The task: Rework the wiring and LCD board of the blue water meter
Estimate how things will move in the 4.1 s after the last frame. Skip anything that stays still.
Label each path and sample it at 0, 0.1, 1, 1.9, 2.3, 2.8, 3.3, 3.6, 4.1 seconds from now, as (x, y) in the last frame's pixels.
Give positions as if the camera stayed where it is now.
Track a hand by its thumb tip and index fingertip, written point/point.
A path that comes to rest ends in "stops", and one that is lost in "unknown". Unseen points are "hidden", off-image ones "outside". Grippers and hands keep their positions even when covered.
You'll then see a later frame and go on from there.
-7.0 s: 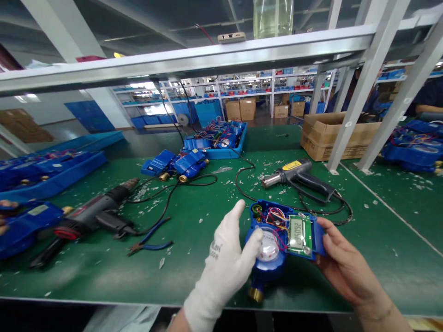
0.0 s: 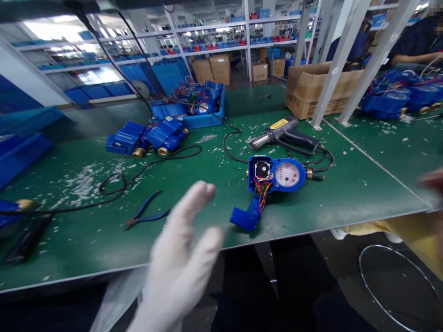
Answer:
blue water meter with open housing: (278, 174) (278, 174) (278, 164) stops
LCD board in blue cover: (246, 218) (246, 218) (267, 206) (284, 209) (292, 220) stops

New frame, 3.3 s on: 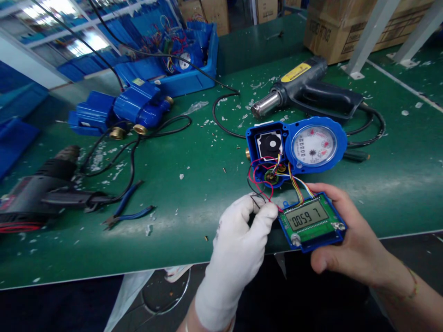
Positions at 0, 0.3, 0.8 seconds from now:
left hand: (273, 206)/(275, 212) (270, 208)/(271, 212) (275, 196)/(274, 206)
right hand: (308, 261)/(310, 189) (299, 247)/(306, 192) (297, 249)/(307, 196)

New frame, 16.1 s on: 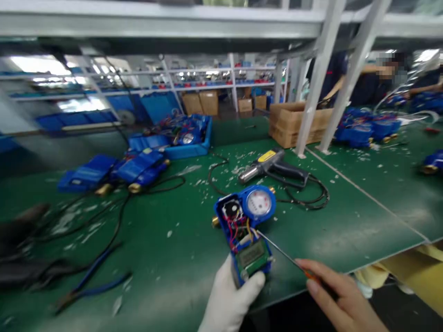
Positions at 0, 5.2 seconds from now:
left hand: (265, 267)/(254, 249) (262, 282)/(253, 250)
right hand: (308, 288)/(296, 267) (309, 271)/(301, 254)

